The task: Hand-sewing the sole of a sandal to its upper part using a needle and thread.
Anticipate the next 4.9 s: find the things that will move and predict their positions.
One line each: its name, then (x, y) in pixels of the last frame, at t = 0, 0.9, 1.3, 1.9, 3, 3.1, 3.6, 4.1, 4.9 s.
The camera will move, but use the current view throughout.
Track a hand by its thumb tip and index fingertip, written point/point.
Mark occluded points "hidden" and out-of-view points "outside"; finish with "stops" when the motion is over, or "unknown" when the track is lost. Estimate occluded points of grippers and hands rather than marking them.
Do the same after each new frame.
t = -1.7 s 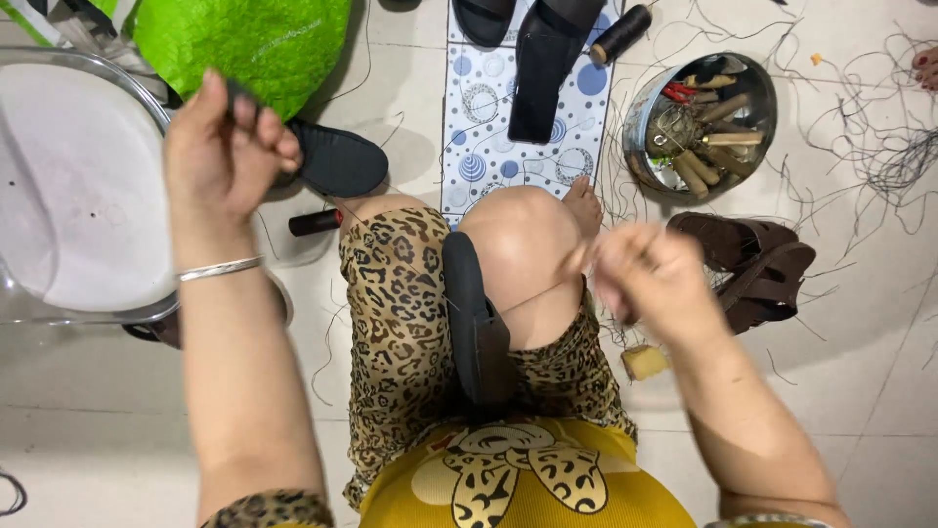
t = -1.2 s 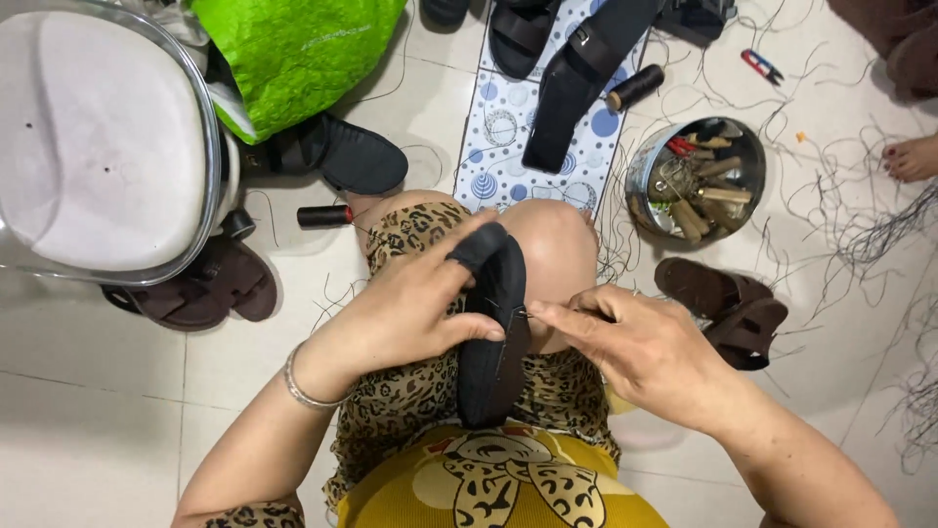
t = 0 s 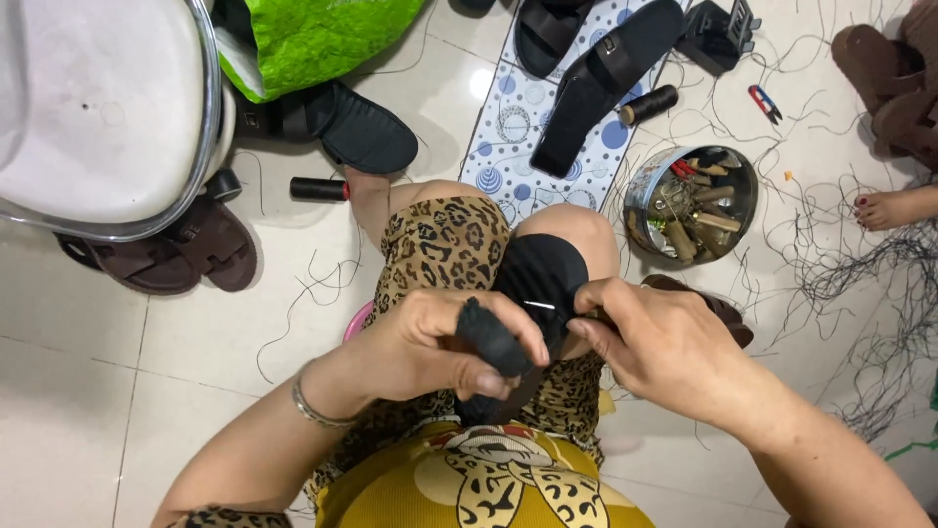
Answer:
black sandal with two dark brown straps: (520, 315) (530, 336) (544, 342) (542, 332) (542, 332) (542, 332) (518, 332) (523, 332) (536, 326)
wooden-handled sewing awl: (575, 309) (661, 339) (603, 324) hidden hidden hidden (604, 337) (560, 305) (733, 372)
dark sewing thread: hidden (592, 314) (588, 312) (583, 316) (585, 277) (587, 279) (593, 285) (593, 300) (594, 324)
left hand: (502, 391)/(514, 375) (506, 300)/(512, 268) (522, 335)/(518, 323) (531, 320)/(543, 332) (353, 159)/(349, 134) (439, 227)/(439, 190) (526, 342)/(493, 280) (545, 335)/(495, 291) (500, 312)/(483, 314)
right hand: (581, 327)/(594, 306) (622, 344)/(620, 350) (622, 349)/(601, 314) (626, 314)/(639, 259) (661, 304)/(663, 249) (593, 344)/(579, 301) (609, 364)/(569, 310) (565, 317)/(566, 300) (728, 389)/(730, 305)

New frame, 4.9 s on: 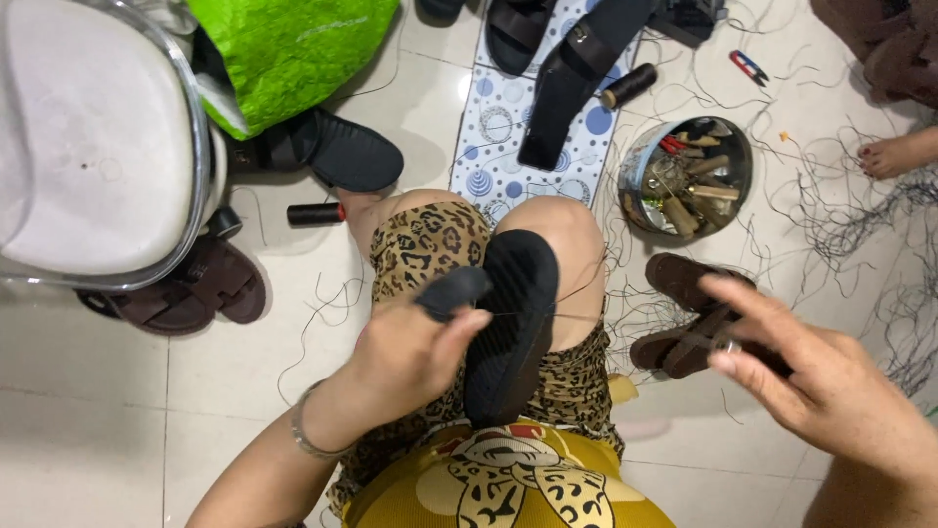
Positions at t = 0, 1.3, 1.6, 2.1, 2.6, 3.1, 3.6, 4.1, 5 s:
black sandal with two dark brown straps: (511, 327) (506, 329) (506, 329) (506, 329) (506, 329) (506, 329) (494, 389) (497, 402) (485, 395)
wooden-handled sewing awl: (728, 346) hidden (634, 361) hidden hidden hidden (669, 306) hidden hidden
red thread snips: hidden hidden hidden hidden (585, 320) (586, 309) (701, 270) (592, 313) (542, 296)
dark sewing thread: (579, 315) (553, 323) (558, 354) (445, 231) (579, 287) (579, 287) (579, 287) (558, 289) (515, 291)
left hand: (478, 317)/(461, 321) (495, 302)/(530, 302) (482, 122)/(496, 122) (371, 73)/(403, 106) (195, 281)/(205, 286) (261, 252)/(258, 267) (542, 320)/(532, 323) (470, 301)/(482, 300) (497, 270)/(512, 269)
right hand: (725, 364)/(718, 278) (577, 345)/(567, 306) (582, 367)/(577, 370) (575, 293)/(577, 321) (606, 293)/(619, 293) (577, 318)/(594, 301) (715, 255)/(688, 212) (583, 310)/(573, 274) (539, 283)/(560, 253)

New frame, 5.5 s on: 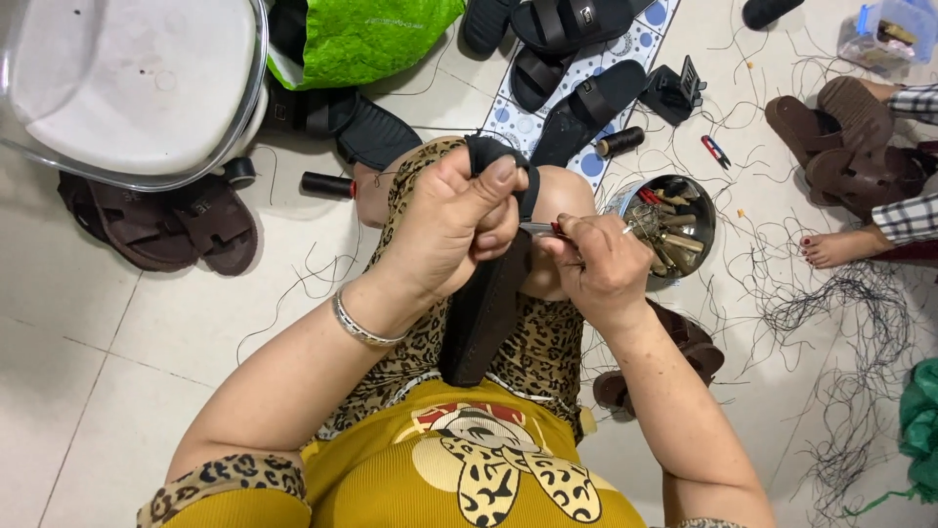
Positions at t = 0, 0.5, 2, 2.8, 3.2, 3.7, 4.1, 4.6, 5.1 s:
black sandal with two dark brown straps: (487, 293) (499, 278) (509, 276) (513, 301) (511, 269) (542, 252) (537, 249) (541, 220) (507, 180)
wooden-handled sewing awl: hidden hidden (739, 260) (630, 385) (612, 407) (587, 407) (600, 394) (593, 403) (594, 402)
red thread snips: (545, 229) (597, 230) (570, 243) (609, 345) (617, 366) hidden hidden hidden hidden
left hand: (508, 160)/(518, 180) (491, 170)/(490, 189) (526, 202)/(527, 222) (560, 184)/(508, 211) (543, 168)/(532, 154) (512, 370)/(496, 342) (506, 368)/(494, 333) (459, 267)/(451, 274) (375, 262)/(377, 266)
right hand: (542, 242)/(565, 226) (617, 234)/(597, 225) (604, 229)/(611, 217) (665, 250)/(662, 244) (632, 352)/(620, 358) (584, 354)/(584, 361) (599, 337)/(600, 344) (595, 355)/(592, 361) (592, 351)/(601, 356)

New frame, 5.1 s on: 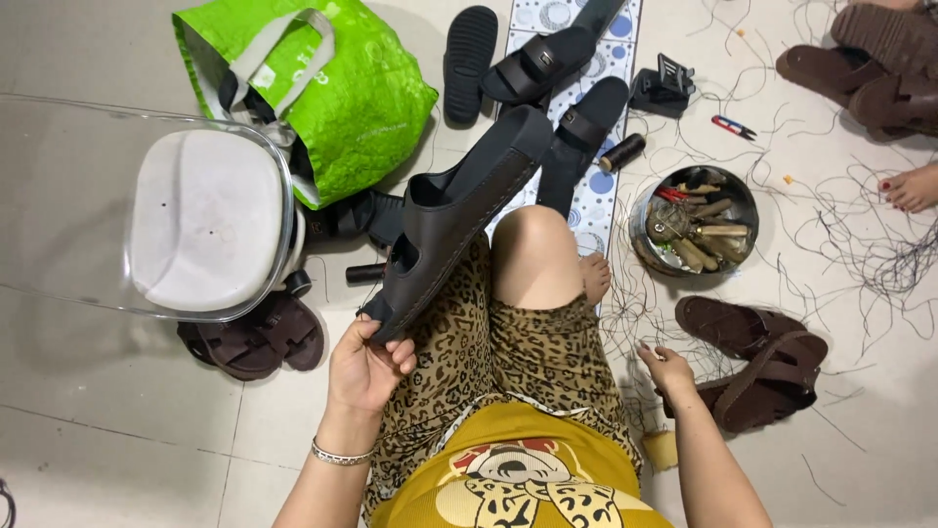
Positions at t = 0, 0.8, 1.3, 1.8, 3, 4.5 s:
black sandal with two dark brown straps: (457, 220) (479, 306) (481, 304) (481, 302) (477, 297) (476, 291)
wooden-handled sewing awl: (667, 402) (603, 303) (604, 306) (600, 306) (583, 279) (572, 285)
left hand: (371, 322)/(374, 325) (369, 381)/(395, 370) (370, 369)/(388, 371) (372, 370)/(383, 378) (375, 364)/(384, 371) (384, 361)/(389, 367)
right hand: (644, 349)/(659, 352) (588, 265)/(577, 204) (588, 266)/(588, 209) (581, 268)/(592, 206) (547, 278)/(608, 200) (533, 284)/(618, 210)

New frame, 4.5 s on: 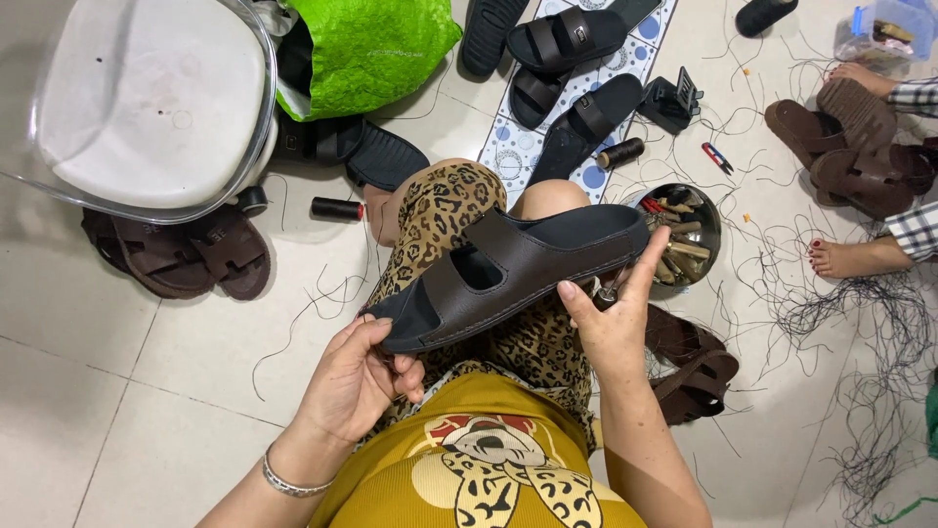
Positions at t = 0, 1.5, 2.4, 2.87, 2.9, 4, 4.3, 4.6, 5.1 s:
black sandal with two dark brown straps: (506, 273) (507, 267) (507, 266) (508, 266) (508, 266) (515, 257) (511, 251) (515, 248) (518, 247)
wooden-handled sewing awl: (604, 293) (595, 296) (583, 301) (573, 306) (573, 307) (566, 310) (564, 314) (557, 315) (553, 318)
left hand: (384, 323)/(387, 331) (394, 326)/(402, 331) (399, 329)/(408, 327) (400, 327)/(409, 327) (401, 327)/(409, 327) (405, 320)/(416, 321) (407, 315)/(418, 325) (413, 315)/(424, 324) (414, 314)/(425, 324)
right hand: (567, 282)/(669, 231) (551, 287)/(650, 233) (534, 295)/(636, 237) (524, 305)/(624, 242) (524, 306)/(623, 243) (512, 304)/(607, 236) (507, 299)/(550, 260) (508, 304)/(549, 266) (503, 308)/(549, 266)

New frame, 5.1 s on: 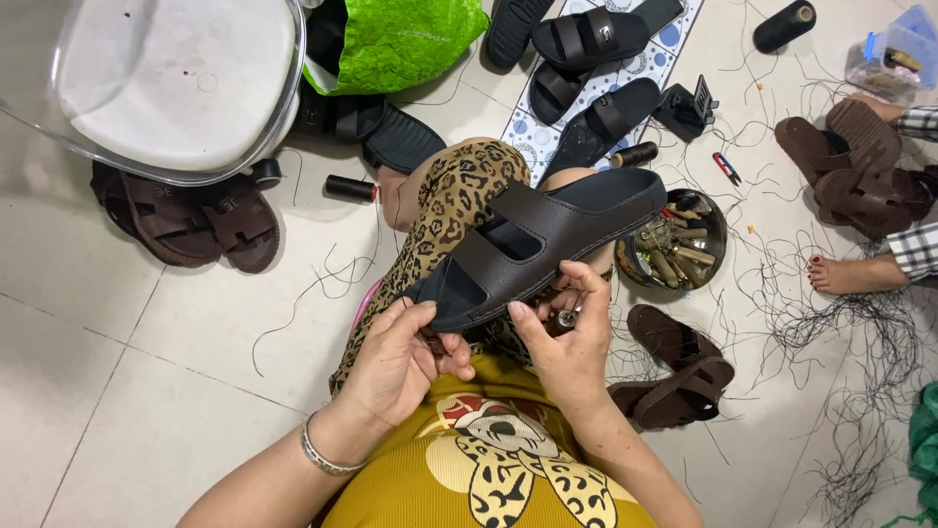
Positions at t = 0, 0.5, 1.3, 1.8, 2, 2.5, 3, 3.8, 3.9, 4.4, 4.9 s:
black sandal with two dark brown straps: (532, 245) (533, 244) (535, 242) (555, 287) (540, 303) (663, 292) (673, 208) (588, 55) stops
wooden-handled sewing awl: (567, 317) (562, 322) (551, 327) (679, 359) (680, 392) (655, 395) (639, 290) (609, 373) (633, 380) (632, 362) (630, 337)
left hand: (428, 302)/(438, 313) (430, 302)/(440, 313) (432, 299)/(440, 311) (434, 319)/(430, 313) (430, 318)/(437, 290) (466, 253)/(483, 273) (432, 262)/(459, 291) (345, 217)/(366, 235) (336, 223)/(351, 232) (399, 196)/(401, 210) (385, 177)/(391, 200)
right hand: (517, 302)/(566, 265) (511, 308)/(566, 263) (487, 320)/(546, 274) (748, 307)/(714, 277) (713, 337)/(685, 337) (692, 361)/(686, 354) (693, 256)/(685, 257) (644, 323)/(637, 317) (672, 331)/(667, 319) (621, 294)/(623, 282) (617, 308)/(621, 293)

